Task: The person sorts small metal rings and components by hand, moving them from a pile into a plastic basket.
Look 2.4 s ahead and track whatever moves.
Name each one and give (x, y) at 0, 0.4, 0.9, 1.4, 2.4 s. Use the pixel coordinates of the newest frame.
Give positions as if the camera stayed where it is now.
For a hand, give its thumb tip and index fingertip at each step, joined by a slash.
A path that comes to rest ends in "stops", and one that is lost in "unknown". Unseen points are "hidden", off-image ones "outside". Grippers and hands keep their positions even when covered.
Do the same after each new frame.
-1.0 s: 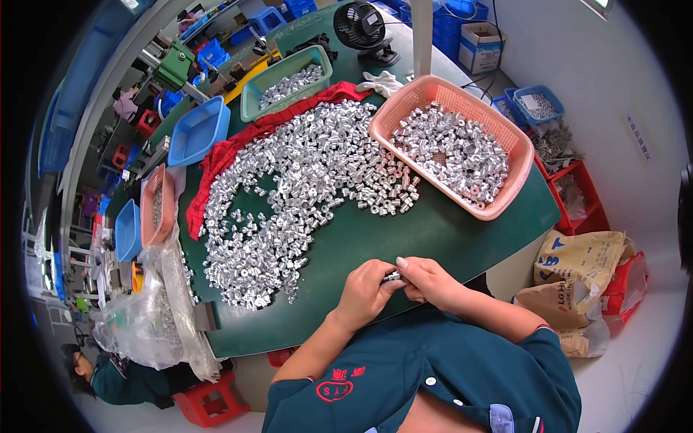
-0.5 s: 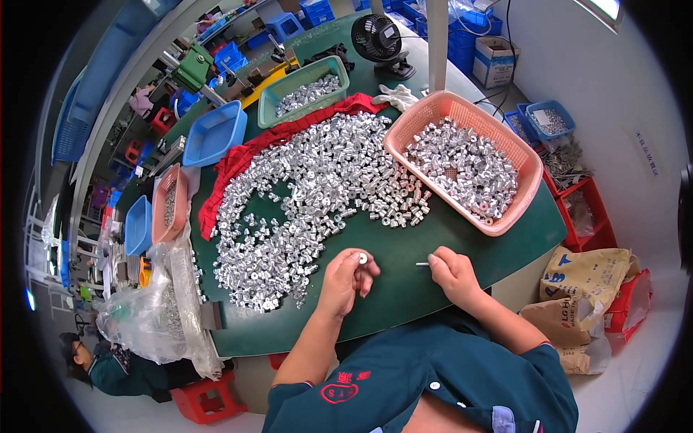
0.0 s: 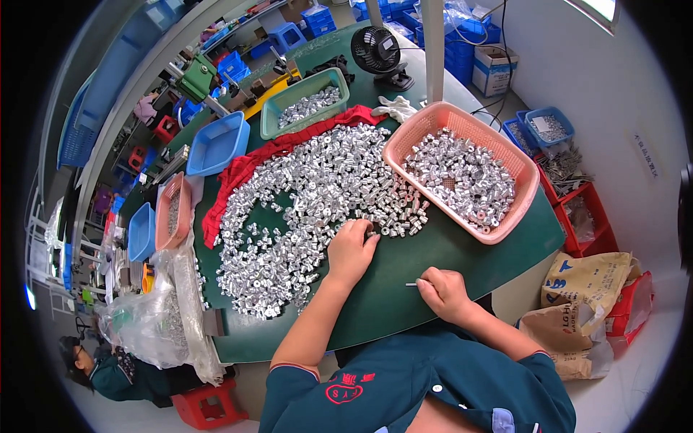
thin metal pin: (413, 285) (409, 281) (391, 282) (391, 283) (397, 285)
small silver metal ring: hidden (363, 272) (381, 282) stops
left hand: (375, 237)/(369, 228) (364, 253)/(371, 256) (378, 271)/(381, 277) (381, 274)/(389, 278) (391, 285)/(390, 284)
right hand: (418, 282)/(426, 283) (414, 280)/(422, 280) (396, 282)/(406, 281) (399, 281)/(410, 283) (403, 282)/(412, 286)

